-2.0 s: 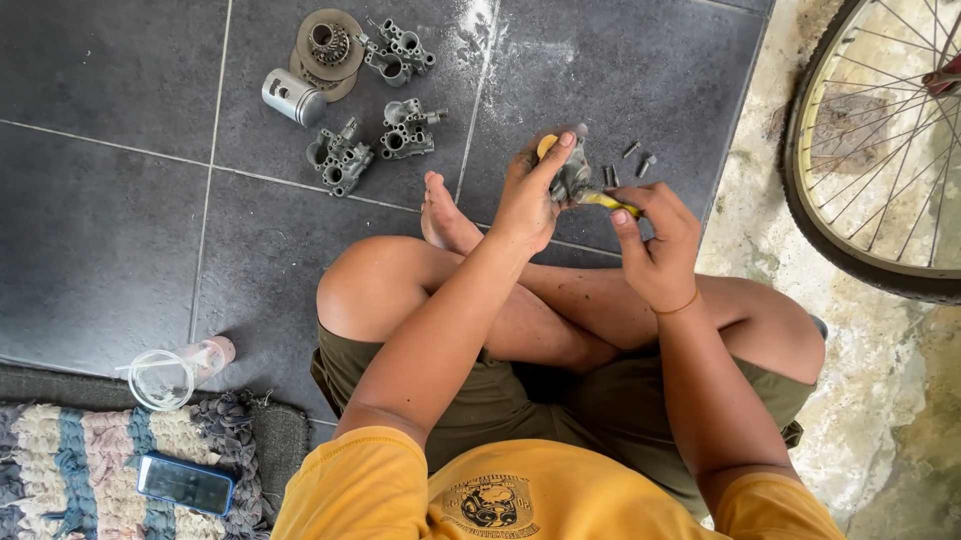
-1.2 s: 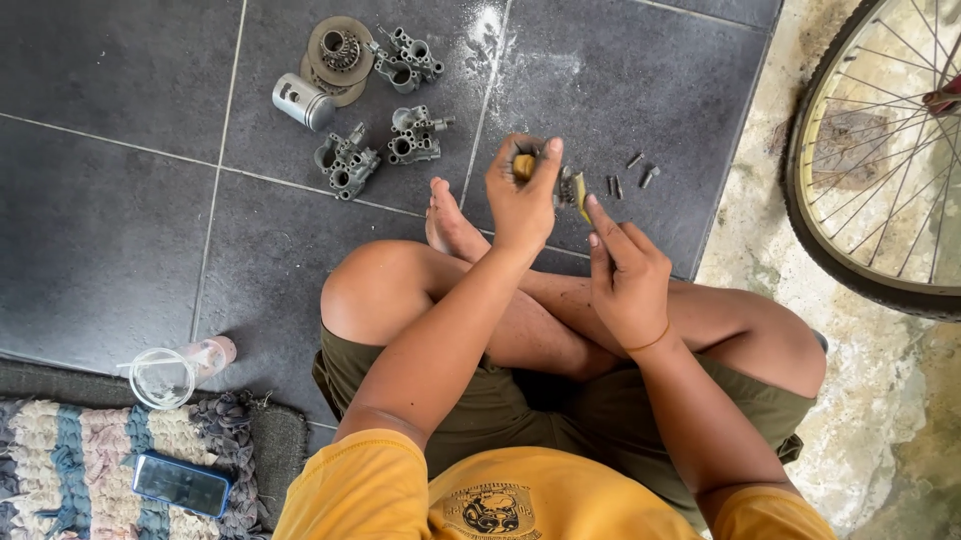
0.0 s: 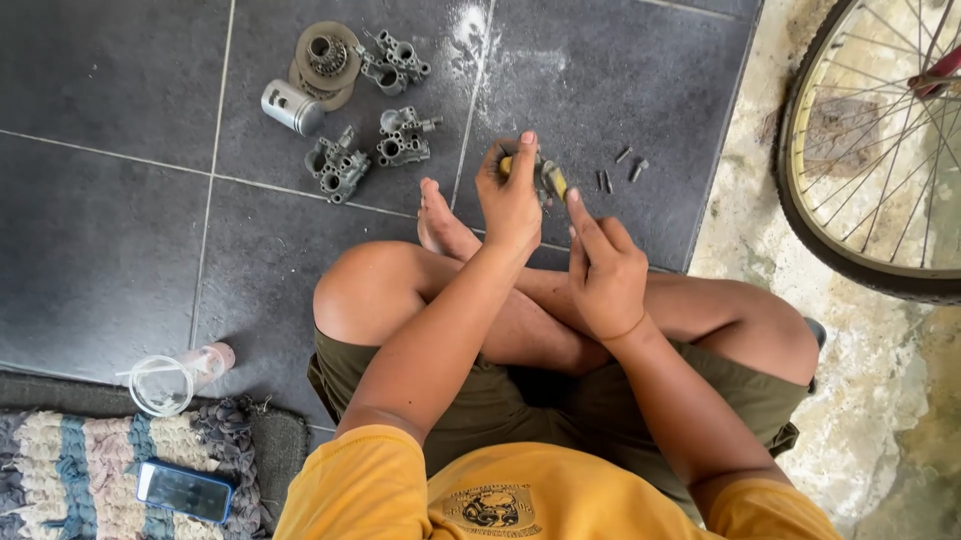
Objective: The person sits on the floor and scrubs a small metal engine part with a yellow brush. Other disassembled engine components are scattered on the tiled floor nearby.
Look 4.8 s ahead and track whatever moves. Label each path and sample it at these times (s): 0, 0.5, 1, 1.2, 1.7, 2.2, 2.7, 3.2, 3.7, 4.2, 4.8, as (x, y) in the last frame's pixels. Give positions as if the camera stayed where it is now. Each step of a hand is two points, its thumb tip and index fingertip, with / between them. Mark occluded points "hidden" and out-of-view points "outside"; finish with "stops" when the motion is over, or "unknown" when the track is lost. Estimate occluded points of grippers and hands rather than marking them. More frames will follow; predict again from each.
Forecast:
small metal carburetor with orange float: (532, 172) (534, 177) (524, 172) (524, 172) (530, 170) (536, 171) (541, 169) (545, 177) (554, 174) (559, 173) (584, 180)
yellow wire brush: (565, 195) (569, 193) (563, 199) (563, 196) (579, 211) (584, 214) (604, 210) (587, 209) (589, 207) (597, 203) (633, 195)
left hand: (524, 136)/(530, 163) (527, 143)/(533, 167) (520, 141)/(525, 163) (529, 137)/(533, 165) (515, 128)/(524, 158) (525, 127)/(533, 145) (526, 131)/(539, 132) (542, 148)/(552, 158) (549, 149)/(552, 150) (555, 146)/(563, 145) (595, 184)/(588, 156)
right hand: (584, 232)/(572, 199) (586, 227)/(575, 193) (582, 238)/(571, 207) (582, 232)/(572, 199) (588, 232)/(579, 205) (585, 220)/(577, 204) (611, 214)/(606, 204) (592, 222)/(592, 216) (596, 218)/(596, 214) (598, 211)/(601, 202) (604, 198)/(603, 182)

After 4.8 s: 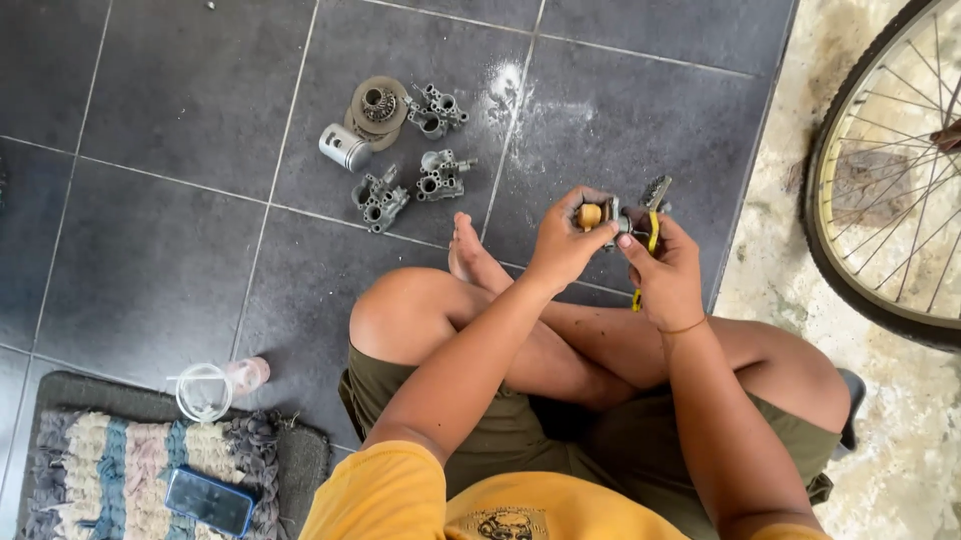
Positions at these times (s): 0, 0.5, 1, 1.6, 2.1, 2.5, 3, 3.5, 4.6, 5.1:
small metal carburetor with orange float: (607, 219) (615, 216) (624, 214) (628, 213) (628, 216) (616, 218) (584, 206) (586, 208) (597, 215) (589, 213)
yellow wire brush: (653, 234) (663, 231) (670, 231) (674, 233) (673, 237) (666, 237) (655, 230) (638, 232) (635, 241) (631, 239)
left hand: (617, 223)/(611, 198) (623, 218)/(606, 182) (631, 228)/(614, 203) (634, 232)/(615, 207) (636, 237)/(620, 200) (630, 225)/(626, 206) (576, 183)/(600, 179) (571, 183)/(594, 181) (586, 195)/(601, 177) (581, 194)/(594, 174)
right hand: (626, 236)/(625, 221) (626, 234)/(637, 221) (630, 235)/(646, 220) (629, 234)/(646, 225) (629, 234)/(645, 221) (621, 240)/(643, 220) (658, 240)/(643, 228) (647, 239)/(635, 224) (629, 243)/(624, 229) (626, 242)/(619, 230)

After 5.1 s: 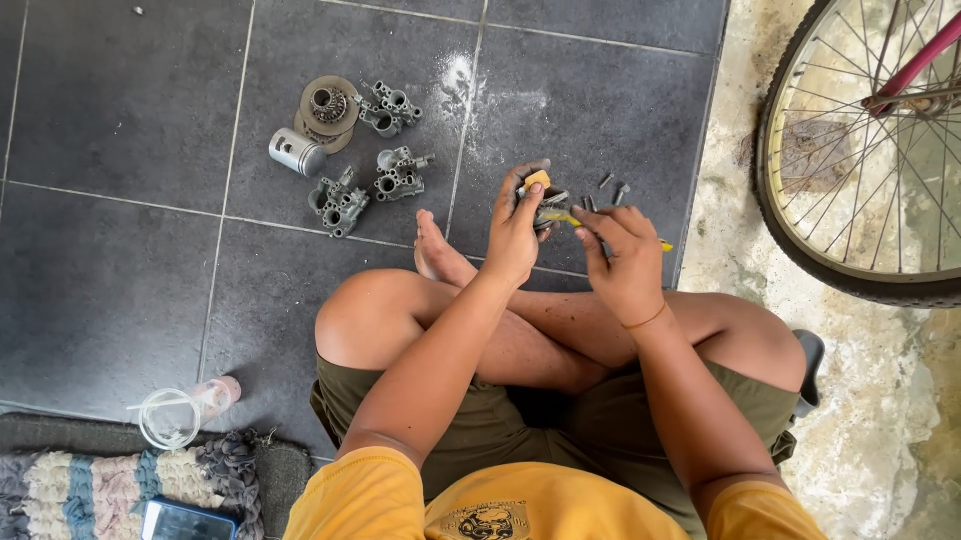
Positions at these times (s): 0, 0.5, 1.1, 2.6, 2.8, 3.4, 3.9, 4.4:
yellow wire brush: (586, 224) (594, 211) (583, 225) (592, 227) (579, 234) (585, 228) (607, 217) (586, 231)
left hand: (534, 183)/(545, 162) (524, 179)/(533, 160) (519, 175)/(541, 161) (502, 185)/(551, 162) (499, 184)/(550, 160) (524, 184)/(550, 157) (512, 197)/(558, 171) (504, 187)/(545, 160)
right hand: (582, 227)/(573, 216) (594, 215)/(589, 205) (585, 225)/(573, 213) (590, 229)/(581, 223) (576, 234)/(567, 228) (588, 230)/(578, 222) (608, 218)/(601, 209) (585, 231)/(576, 221)

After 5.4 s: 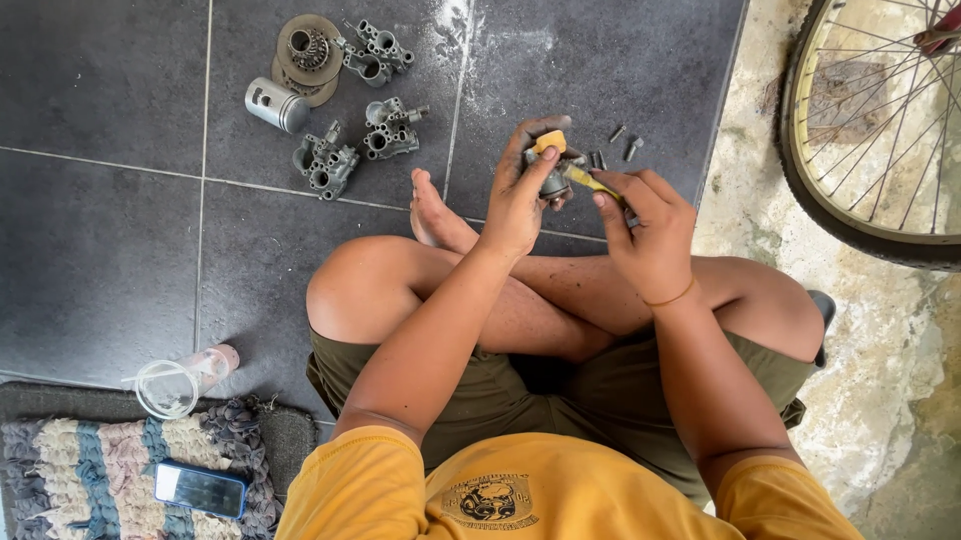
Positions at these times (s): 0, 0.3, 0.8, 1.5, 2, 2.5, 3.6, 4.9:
small metal carburetor with orange float: (551, 166) (546, 163) (538, 167) (539, 164) (541, 156) (534, 156) (543, 165) (537, 166)
yellow wire brush: (604, 189) (609, 183) (587, 192) (589, 191) (586, 185) (629, 165) (601, 193) (587, 194)
left hand: (549, 148)/(561, 120) (552, 145)/(552, 120) (546, 152)/(546, 124) (550, 151)/(550, 120) (554, 145)/(550, 114) (537, 137)/(536, 113) (536, 141)/(535, 117) (522, 142)/(541, 124)
right hand: (602, 188)/(594, 179) (608, 190)/(607, 180) (588, 196)/(590, 192) (588, 200)/(590, 194) (589, 196)/(590, 195) (640, 165)/(628, 166) (598, 188)/(594, 188) (585, 194)/(580, 189)

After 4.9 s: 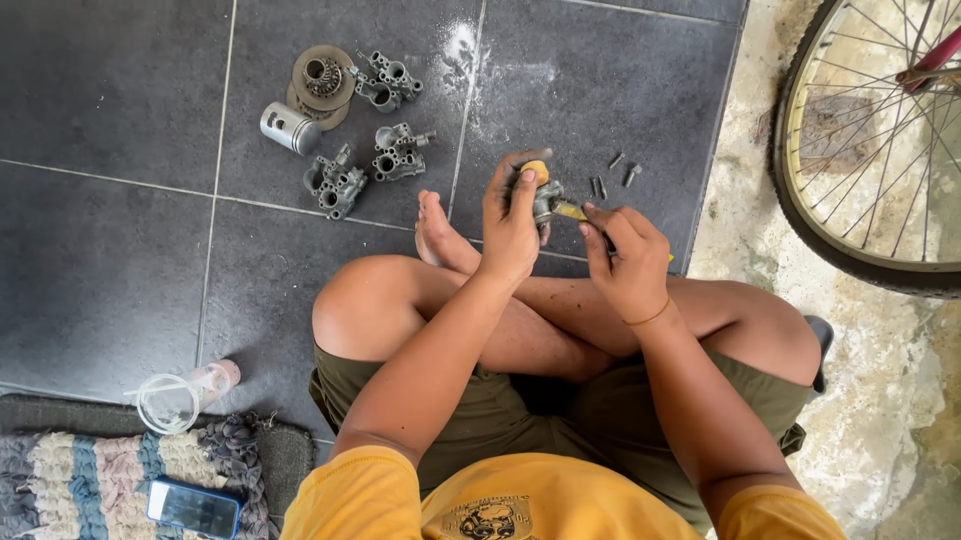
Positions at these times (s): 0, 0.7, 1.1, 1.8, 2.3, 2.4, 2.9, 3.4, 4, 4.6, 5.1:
small metal carburetor with orange float: (541, 192) (558, 199) (556, 196) (554, 195) (554, 193) (554, 194) (560, 193) (553, 186) (553, 200) (558, 207) (562, 219)
yellow wire brush: (589, 219) (587, 218) (596, 219) (592, 214) (599, 217) (598, 218) (602, 218) (606, 214) (619, 221) (633, 212) (637, 215)
left hand: (527, 169)/(545, 152) (545, 174)/(569, 159) (545, 169)/(568, 156) (538, 170)/(557, 155) (535, 168)/(554, 151) (537, 169)/(556, 154) (544, 168)/(565, 152) (536, 164)/(552, 151) (560, 172)/(562, 173) (568, 182)/(573, 187) (579, 193)/(584, 195)
right hand: (587, 219)/(582, 214) (587, 217)/(582, 213) (587, 216)/(591, 216) (584, 215)/(589, 214) (593, 210)/(596, 213) (591, 213)/(592, 213) (594, 213)/(594, 209) (589, 216)/(591, 214) (583, 227)/(588, 226) (600, 220)/(605, 223) (607, 226)/(612, 222)

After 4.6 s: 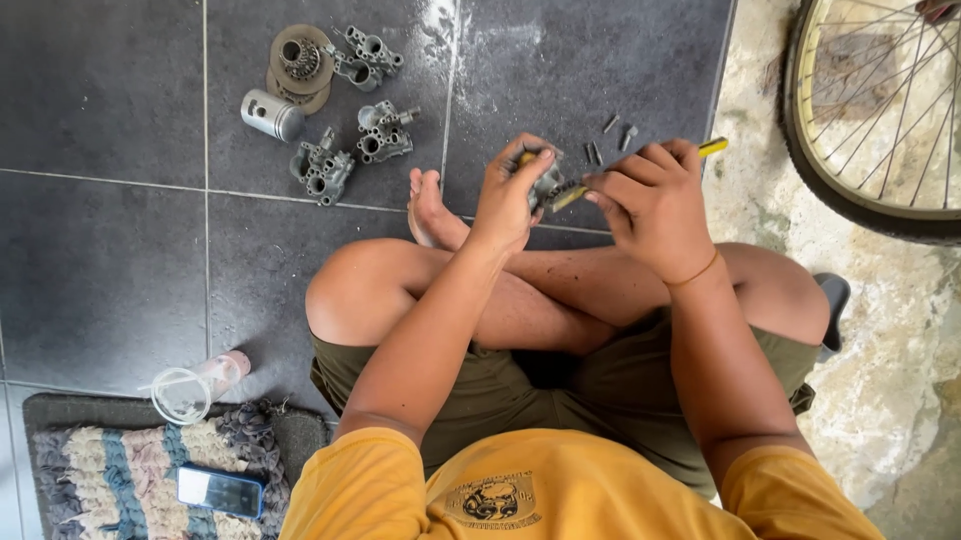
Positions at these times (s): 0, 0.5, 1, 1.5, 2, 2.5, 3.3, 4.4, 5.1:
small metal carburetor with orange float: (544, 177) (548, 189) (541, 181) (525, 171) (537, 186) (508, 159) (527, 169) (534, 180) (534, 181)
yellow wire brush: (619, 177) (623, 179) (649, 150) (579, 204) (569, 199) (585, 190) (565, 199) stops
left hand: (552, 149)/(558, 154) (564, 160)/(570, 162) (548, 152)/(556, 157) (513, 133)/(526, 144) (539, 146)/(543, 165) (488, 116)/(500, 129) (522, 128)/(532, 149) (530, 139)/(538, 162) (530, 141)/(538, 165)
right hand: (584, 187)/(590, 190) (592, 194)/(599, 189) (626, 158)/(632, 156) (569, 205)/(572, 200) (565, 201)/(572, 207) (582, 194)/(588, 198) (560, 200)/(567, 205) stops

